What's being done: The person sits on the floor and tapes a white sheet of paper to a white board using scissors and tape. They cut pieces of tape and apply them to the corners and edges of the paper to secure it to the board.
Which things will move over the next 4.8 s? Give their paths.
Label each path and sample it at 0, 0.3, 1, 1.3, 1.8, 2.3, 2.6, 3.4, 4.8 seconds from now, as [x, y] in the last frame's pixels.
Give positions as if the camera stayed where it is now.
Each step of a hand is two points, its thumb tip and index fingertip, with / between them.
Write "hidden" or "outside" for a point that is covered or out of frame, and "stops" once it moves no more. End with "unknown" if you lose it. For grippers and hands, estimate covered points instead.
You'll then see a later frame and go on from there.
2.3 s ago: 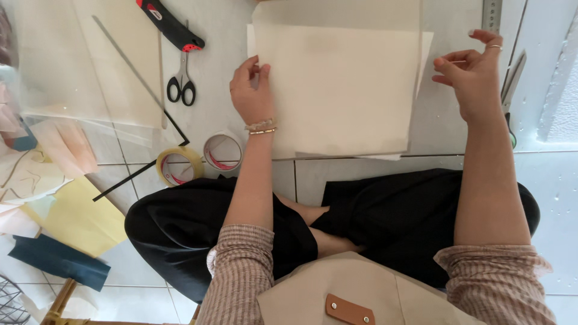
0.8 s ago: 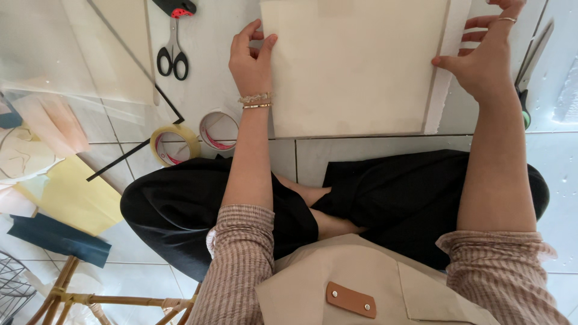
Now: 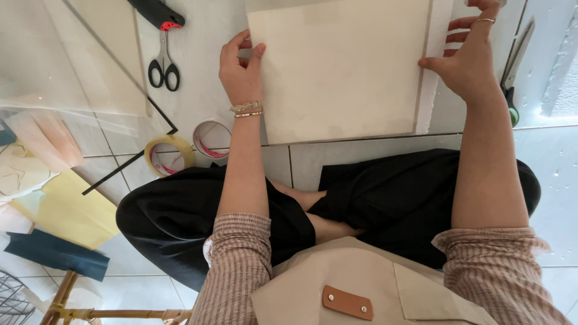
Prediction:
translucent cream paper sheet: [340, 63] [337, 65] [343, 72] [399, 86] [362, 115] [344, 96] [335, 84] [335, 76] [329, 73]
left hand: [263, 43]/[248, 32] [263, 45]/[250, 34] [263, 48]/[266, 51] [293, 126]/[300, 126] [339, 188]/[336, 194] [350, 110]/[370, 97] [401, 68]/[403, 54] [389, 64]/[383, 58] [358, 79]/[382, 55]
right hand: [420, 60]/[465, 9] [399, 44]/[399, 10] [400, 42]/[412, 6] [543, 41]/[527, 0] [518, 58]/[529, 51] [438, 70]/[436, 73] [425, 64]/[423, 66] [417, 57]/[418, 56] [416, 43]/[417, 46]

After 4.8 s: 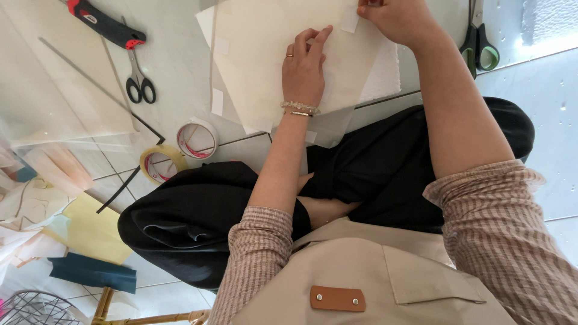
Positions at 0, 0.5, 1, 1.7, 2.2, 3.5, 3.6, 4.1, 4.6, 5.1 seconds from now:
translucent cream paper sheet: [284, 59] [284, 57] [287, 49] [287, 47] [286, 47] [284, 52] [287, 52] [288, 46] [288, 58] [288, 58]
large green-and-black scissors: [477, 32] [477, 32] [477, 32] [477, 32] [477, 32] [477, 32] [477, 32] [477, 32] [475, 35] [508, 73]
left hand: [315, 58]/[328, 29] [314, 57]/[325, 18] [309, 54]/outside [311, 50]/outside [313, 49]/outside [319, 53]/outside [322, 61]/outside [341, 77]/[342, 40] [200, 129]/[172, 112] [168, 133]/[179, 119]

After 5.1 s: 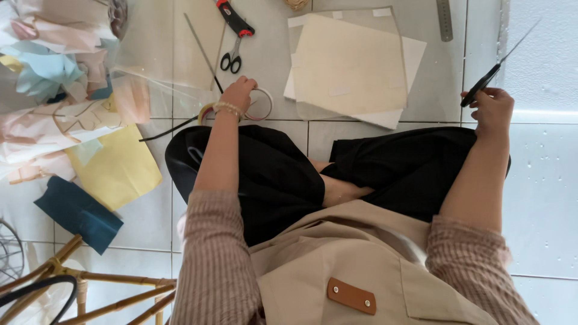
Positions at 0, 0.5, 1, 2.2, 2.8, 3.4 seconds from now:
large green-and-black scissors: [494, 72] [355, 154] [356, 176] [381, 174] [383, 155] [452, 92]
white tape roll: [256, 104] [323, 171] [335, 198] [348, 206] [352, 203] [307, 144]
cut strip of white tape: hidden hidden hidden [343, 173] [330, 121] [266, 89]
left hand: [243, 94]/[255, 89] [313, 163]/[320, 153] [337, 202]/[326, 178] [347, 201]/[340, 164] [358, 202]/[330, 132] [321, 153]/[275, 106]
right hand: [476, 98]/[478, 91] [325, 188]/[336, 173] [326, 212]/[339, 198] [409, 198]/[416, 183] [411, 189]/[420, 162] [448, 111]/[465, 105]

